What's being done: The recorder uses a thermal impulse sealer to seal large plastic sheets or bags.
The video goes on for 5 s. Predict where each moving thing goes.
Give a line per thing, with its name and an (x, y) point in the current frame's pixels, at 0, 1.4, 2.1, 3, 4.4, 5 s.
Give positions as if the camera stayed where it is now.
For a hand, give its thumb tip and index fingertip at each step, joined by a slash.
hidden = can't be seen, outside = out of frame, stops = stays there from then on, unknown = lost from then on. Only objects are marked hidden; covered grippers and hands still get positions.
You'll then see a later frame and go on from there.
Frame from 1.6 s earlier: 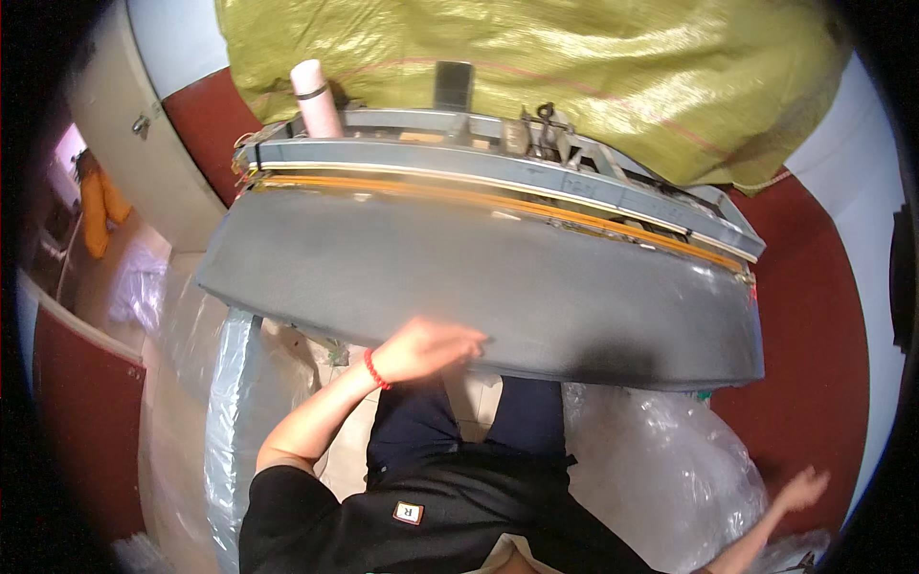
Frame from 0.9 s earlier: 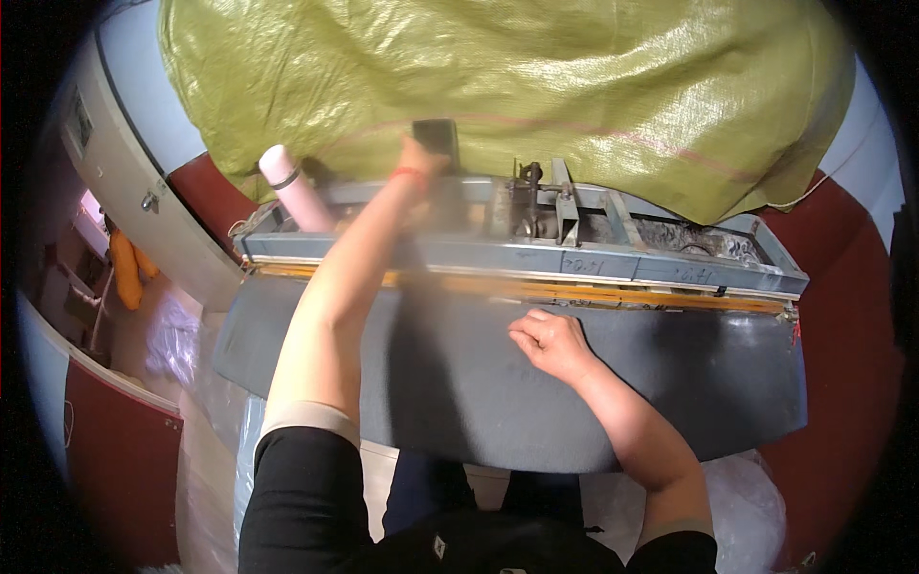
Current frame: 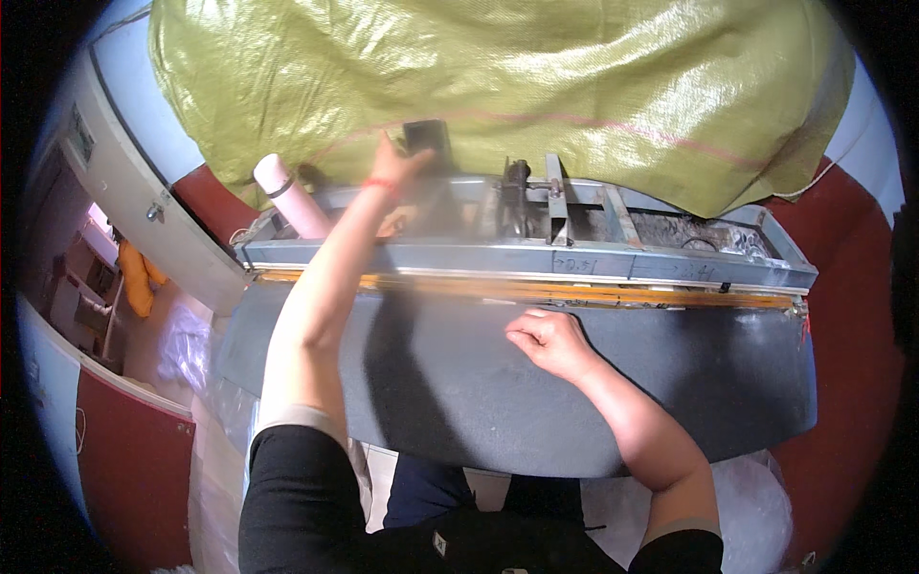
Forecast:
large clear plastic sheet: (230, 416) (230, 416) (219, 483) (205, 510) (389, 416) (416, 431)
left hand: (430, 156)/(378, 132) (274, 445)/(261, 428) (275, 476)/(271, 472) (169, 528)/(169, 527) (155, 269)/(152, 266) (282, 319)/(272, 313)
right hand: (516, 336)/(517, 333) (533, 316)/(540, 313) (537, 304)/(544, 303) (532, 300)/(541, 300) (790, 383)/(787, 377) (739, 413)/(740, 413)

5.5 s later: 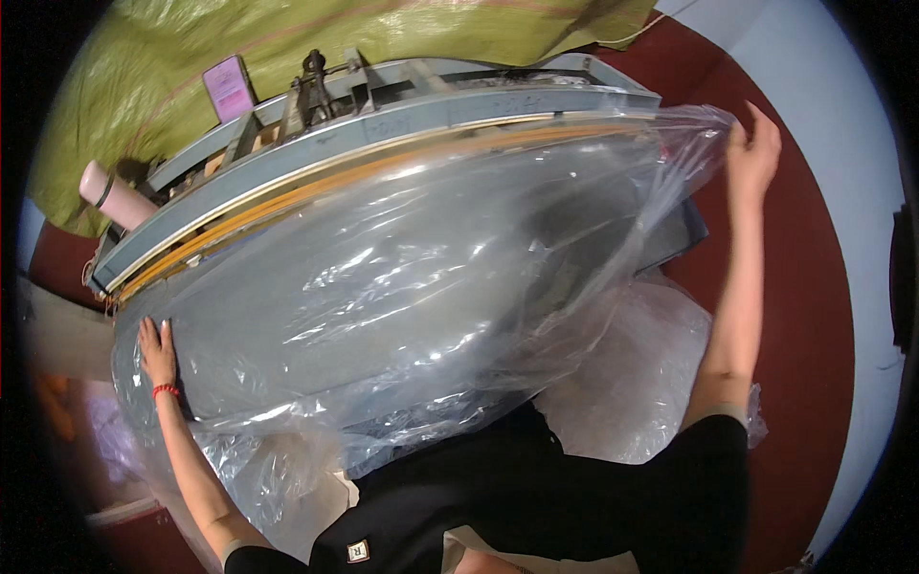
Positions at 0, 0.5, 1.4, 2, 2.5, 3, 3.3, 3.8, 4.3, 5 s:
large clear plastic sheet: (431, 309) (401, 323) (265, 450) (278, 443) (275, 448) (246, 503) (226, 566) (252, 507) (410, 398) (466, 330)
left hand: (166, 325)/(147, 317) (138, 349)/(126, 334) outside outside outside outside (204, 500)/(198, 500) (111, 405)/(111, 394) (184, 453)/(183, 448) (203, 321)/(203, 316)
right hand: (736, 133)/(742, 120) (629, 240)/(647, 204) (539, 108)/(544, 85) (512, 110)/(514, 84) (478, 132)/(470, 103) (390, 182)/(376, 161) (238, 467)/(196, 417) (365, 418)/(362, 406) (686, 252)/(682, 243) (669, 256)/(673, 264)

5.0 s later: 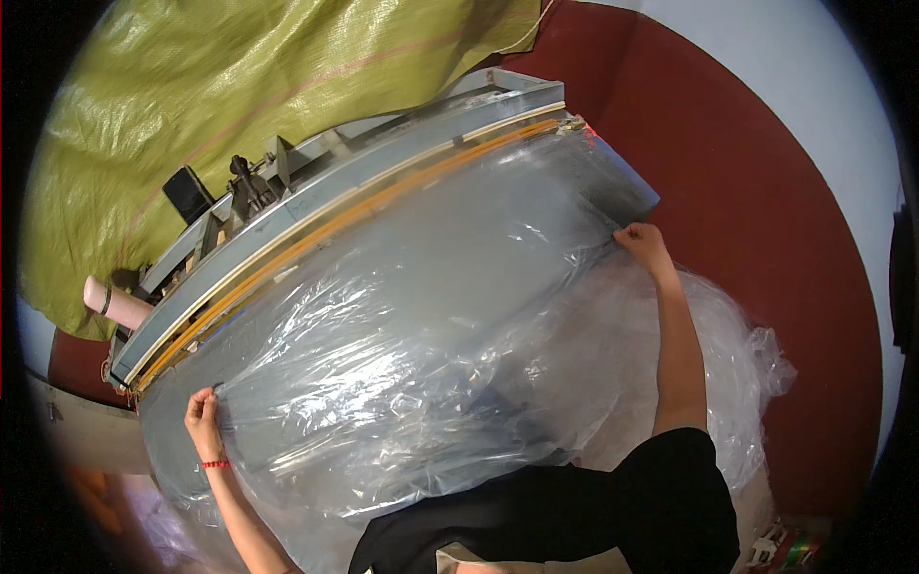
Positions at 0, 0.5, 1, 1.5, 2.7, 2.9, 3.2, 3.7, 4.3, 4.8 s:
large clear plastic sheet: (424, 359) (413, 346) (392, 353) (313, 430) (332, 418) (337, 411) (345, 367) (361, 327) (341, 347) (277, 429)
left hand: (210, 397)/(210, 393) (206, 399)/(205, 394) (203, 401)/(202, 395) (187, 501)/(191, 501) (186, 398)/(177, 401) (187, 398)/(180, 397) (126, 399)/(130, 396) (150, 381)/(150, 384) (144, 384)/(146, 383) (157, 439)/(156, 437)
right hand: (618, 235)/(625, 241) (595, 203)/(606, 203) (524, 169)/(536, 164) (593, 154)/(595, 148) (666, 161)/(664, 160) (663, 161)/(663, 161) (612, 137)/(611, 138) (559, 121)/(561, 126) (565, 112)/(559, 122) (545, 129)/(549, 112)

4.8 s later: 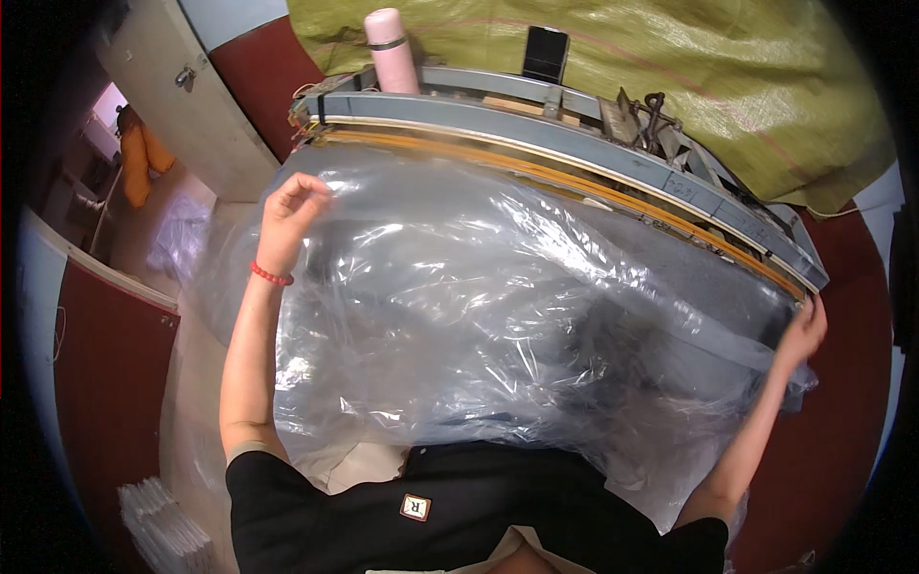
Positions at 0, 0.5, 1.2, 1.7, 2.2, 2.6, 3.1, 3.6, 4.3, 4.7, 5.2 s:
large clear plastic sheet: (495, 316) (453, 357) (479, 375) (586, 349) (606, 390) (640, 393) (533, 362) (506, 335) (500, 347) (505, 336) (554, 326)
left hand: (324, 198)/(325, 195) (309, 296)/(317, 293) (236, 230)/(238, 227) (295, 174)/(273, 164) (677, 304)/(675, 307) (746, 368)/(748, 369) (218, 243)/(219, 241) (379, 231)/(379, 203) (360, 230)/(351, 227) (394, 198)/(386, 193) (374, 175)/(370, 176)
right hand: (810, 301)/(818, 293) (480, 230)/(488, 230) (821, 399)/(820, 399) (796, 356)/(800, 363) (800, 360)/(800, 367) (798, 350)/(799, 357) (798, 351)/(801, 355) (802, 352)/(803, 358) (807, 358)/(807, 362) (817, 388)/(815, 387) (817, 362)/(814, 359)

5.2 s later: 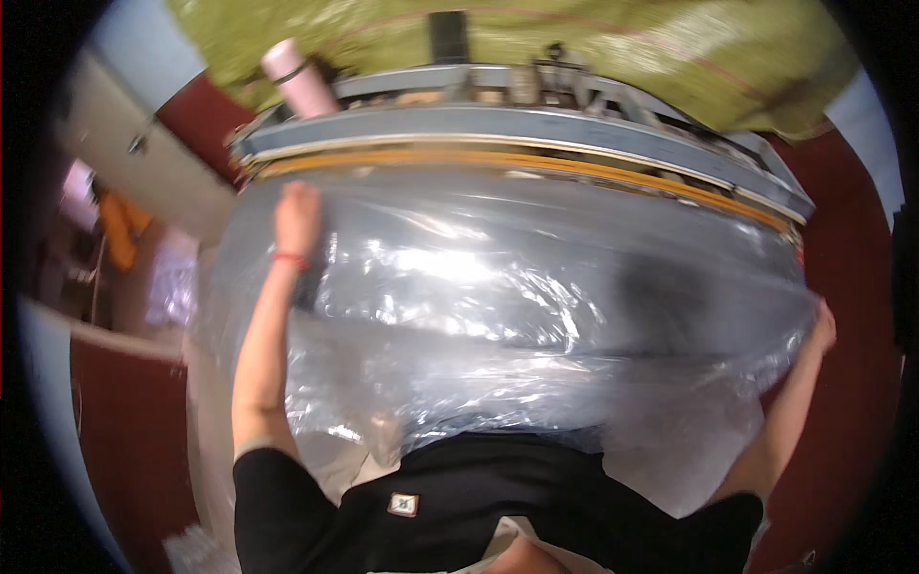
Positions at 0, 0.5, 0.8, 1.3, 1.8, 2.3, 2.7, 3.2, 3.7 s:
large clear plastic sheet: (510, 309) (550, 278) (545, 276) (519, 297) (414, 359) (468, 358) (443, 341) (524, 327) (586, 363)
left hand: (312, 195)/(310, 196) (286, 165)/(285, 173) (280, 166)/(280, 172) (280, 188)/(280, 188) (255, 294)/(254, 289) (327, 394)/(326, 390) (158, 226)/(154, 224) (233, 221)/(223, 220) (628, 265)/(631, 265)
right hand: (822, 302)/(819, 299) (781, 223)/(781, 229) (788, 229)/(789, 232) (805, 257)/(804, 258) (406, 242)/(401, 201) (713, 232)/(714, 235) (830, 329)/(829, 335) (802, 303)/(807, 309) (804, 307)/(806, 314)

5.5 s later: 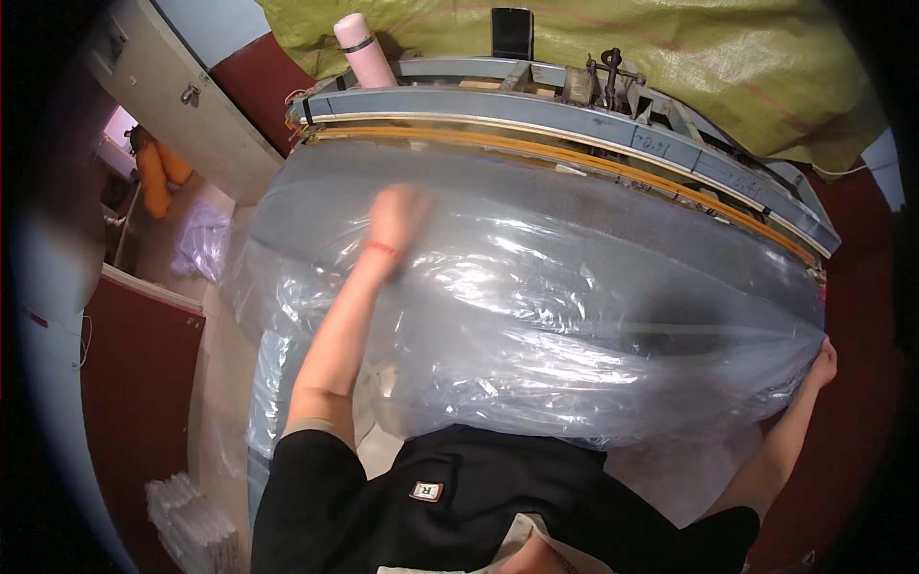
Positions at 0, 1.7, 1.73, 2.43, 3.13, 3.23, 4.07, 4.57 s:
large clear plastic sheet: (524, 323) (566, 291) (570, 295) (518, 339) (489, 349) (490, 347) (487, 289) (581, 294)
left hand: (423, 203)/(416, 195) (350, 150)/(353, 163) (356, 153)/(362, 163) (498, 227)/(488, 211) (477, 272)/(488, 270) (444, 311)/(458, 312) (305, 187)/(288, 172) (320, 148)/(316, 145)
right hand: (823, 334)/(823, 336) (807, 271)/(807, 272) (812, 281)/(810, 282) (560, 217)/(556, 183) (549, 219)/(541, 208) (636, 210)/(630, 207) (817, 324)/(820, 331) (812, 305)/(811, 309)

